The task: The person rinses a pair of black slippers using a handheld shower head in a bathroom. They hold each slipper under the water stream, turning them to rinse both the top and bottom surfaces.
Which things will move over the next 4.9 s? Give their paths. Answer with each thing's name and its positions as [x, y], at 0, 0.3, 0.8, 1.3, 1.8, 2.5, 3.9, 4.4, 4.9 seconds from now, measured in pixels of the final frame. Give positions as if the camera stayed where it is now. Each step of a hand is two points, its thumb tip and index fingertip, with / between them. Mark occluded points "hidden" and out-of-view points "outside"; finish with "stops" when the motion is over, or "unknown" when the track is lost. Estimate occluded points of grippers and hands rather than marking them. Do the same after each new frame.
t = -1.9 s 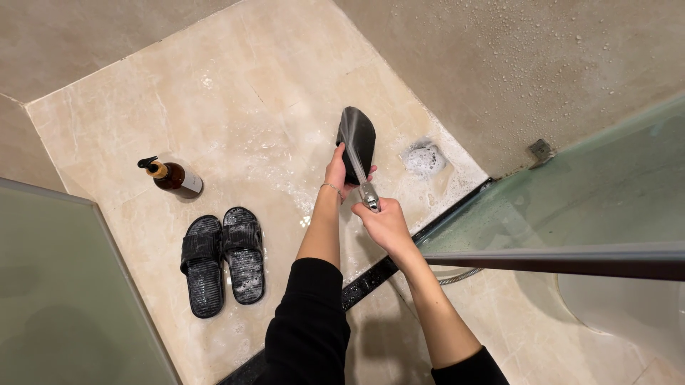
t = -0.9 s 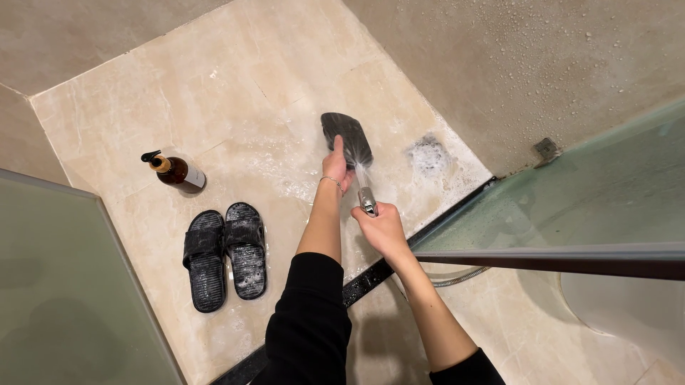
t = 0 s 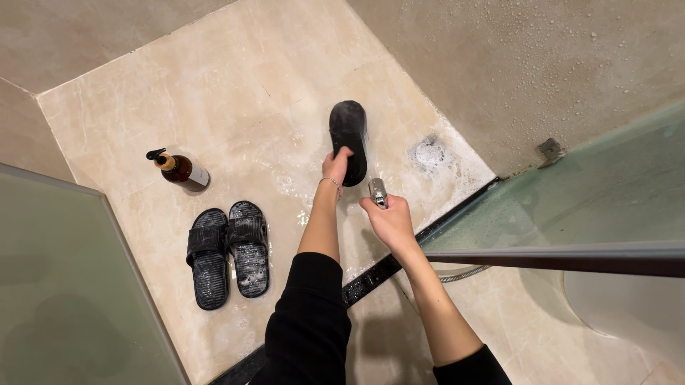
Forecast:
black slipper: [348, 141] [355, 147] [358, 138] [359, 137] [358, 138] [361, 135] [361, 138] [364, 137] [354, 143]
left hand: [359, 150]/[345, 150] [378, 167]/[342, 153] [367, 178]/[339, 152] [367, 179]/[339, 151] [367, 181]/[337, 149] [370, 176]/[339, 144] [363, 155]/[347, 156] [367, 155]/[343, 153] [354, 148]/[347, 153]
right hand: [365, 203]/[375, 214] [365, 204]/[375, 216] [362, 206]/[372, 217] [362, 206]/[371, 217] [365, 203]/[375, 214] [355, 214]/[368, 224] [359, 206]/[370, 218] [373, 193]/[385, 209] [361, 208]/[371, 220]

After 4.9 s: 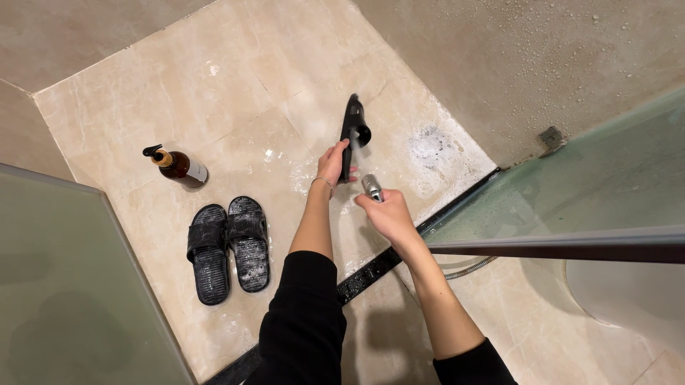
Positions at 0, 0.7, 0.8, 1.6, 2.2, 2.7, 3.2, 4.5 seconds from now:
black slipper: [352, 136] [349, 124] [350, 124] [358, 124] [329, 127] [324, 129] [334, 126] [328, 130]
chrome handheld shower head: [372, 188] [365, 195] [361, 197] [364, 193] stops
left hand: [352, 141]/[345, 147] [335, 129]/[354, 140] [335, 128]/[354, 140] [349, 130]/[347, 142] [355, 153]/[332, 143] [356, 140]/[330, 140] [344, 112]/[341, 133] [335, 135]/[328, 144]
right hand: [359, 202]/[370, 213] [352, 209]/[363, 219] [349, 211]/[360, 221] [354, 205]/[361, 216] [358, 205]/[365, 215] [360, 202]/[366, 213] [352, 205]/[361, 215] [354, 200]/[363, 212]

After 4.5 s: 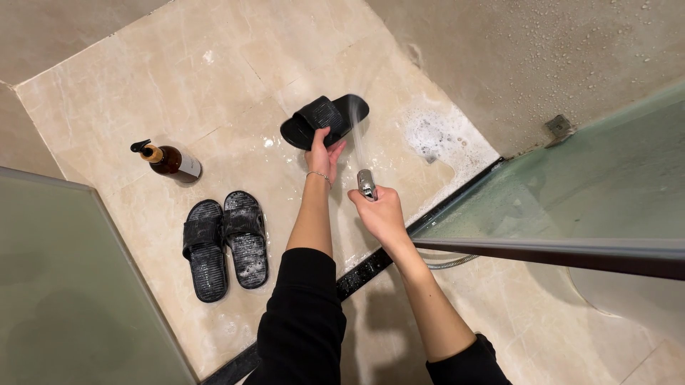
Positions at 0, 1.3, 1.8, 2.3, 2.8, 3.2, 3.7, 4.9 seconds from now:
black slipper: [325, 121] [347, 124] [339, 119] [328, 115] [329, 114] [323, 118] [325, 115] [327, 123]
chrome handheld shower head: [366, 185] [359, 185] [356, 188] [356, 187] [358, 189] [363, 185] [360, 189] [555, 296]
left hand: [333, 126]/[325, 135] [351, 135]/[344, 134] [339, 127]/[330, 121] [320, 123]/[315, 127] [321, 126]/[320, 129] [315, 131]/[315, 135] [315, 128]/[314, 132] [319, 117]/[332, 110]
right hand: [353, 196]/[363, 209] [343, 195]/[358, 210] [340, 200]/[357, 211] [344, 200]/[356, 212] [346, 199]/[355, 212] [349, 195]/[359, 208] [345, 199]/[358, 212] [508, 307]/[504, 305]

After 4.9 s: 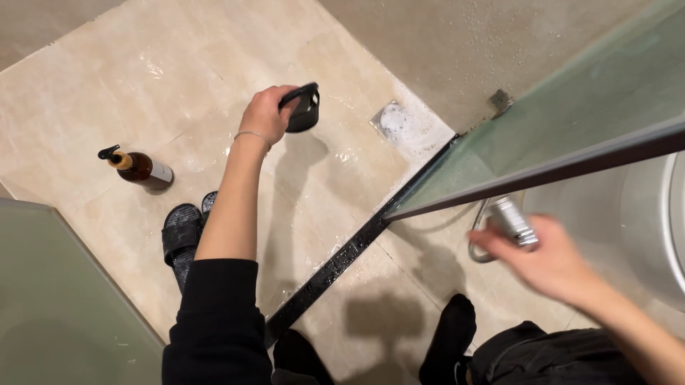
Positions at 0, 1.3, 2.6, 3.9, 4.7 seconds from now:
black slipper: [301, 107] [448, 247] [477, 187] hidden hidden
chrome handheld shower head: [514, 224] [566, 170] [611, 138] hidden [425, 255]
black slipper: [209, 201] [209, 201] [209, 201] [209, 201] [232, 221]
left hand: [292, 101]/[303, 94] [434, 248]/[436, 232] [489, 196]/[487, 182] [307, 267]/[303, 263] [240, 215]/[228, 209]
right hand: [479, 240]/[475, 241] [566, 130]/[570, 150] [575, 133]/[571, 156] [539, 235]/[523, 251] [398, 273]/[432, 284]

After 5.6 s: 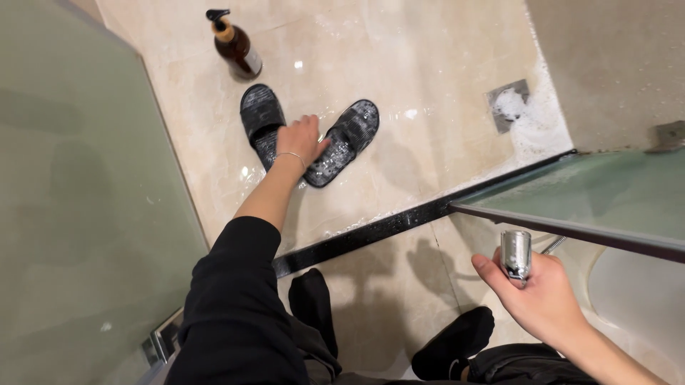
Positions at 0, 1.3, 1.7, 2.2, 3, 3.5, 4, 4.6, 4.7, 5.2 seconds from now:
chrome handheld shower head: [516, 257] [486, 175] [474, 177] [487, 167] [480, 172] [490, 164] [497, 160] stops
black slipper: [342, 142] [507, 104] [489, 99] [480, 105] [485, 98] [470, 100] [484, 88] [470, 96] [467, 98] [466, 102]
black slipper: [268, 130] [293, 131] stops
left hand: [331, 140]/[310, 125] [524, 73]/[497, 82] [489, 74]/[479, 78] [487, 86]/[475, 85] [490, 77]/[477, 77] [470, 84]/[463, 76] [481, 92]/[477, 74] [472, 90]/[470, 76] [470, 87]/[467, 76] [471, 80]/[474, 76]
right hand: [478, 260]/[510, 288] [466, 187]/[487, 209] [454, 190]/[478, 212] [465, 176]/[487, 199] [456, 184]/[479, 203] [464, 176]/[488, 195] [470, 172]/[488, 191] stops

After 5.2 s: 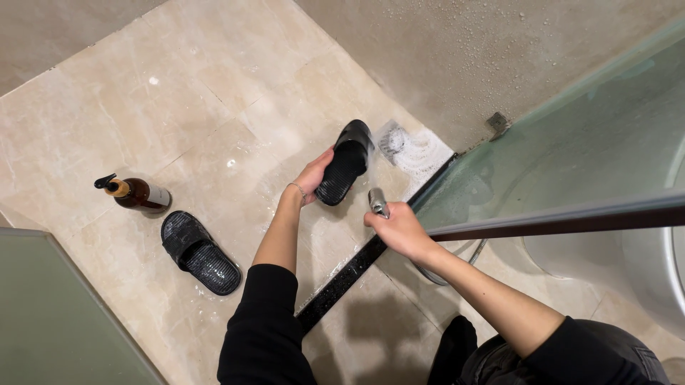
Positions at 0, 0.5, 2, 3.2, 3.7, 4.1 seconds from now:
chrome handheld shower head: [378, 203] [376, 204] [359, 226] [364, 217] [359, 228] [355, 229]
black slipper: [345, 163] [339, 159] [348, 151] [340, 149] [336, 173] [340, 171]
left hand: [335, 149]/[340, 142] [328, 149]/[334, 142] [336, 143]/[336, 140] [344, 168]/[336, 151] [339, 194]/[332, 164] [335, 186]/[343, 166]
right hand: [364, 220]/[380, 232] [362, 222]/[378, 234] [347, 248]/[370, 254] [352, 234]/[371, 245] [348, 248]/[370, 258] [345, 249]/[368, 255]

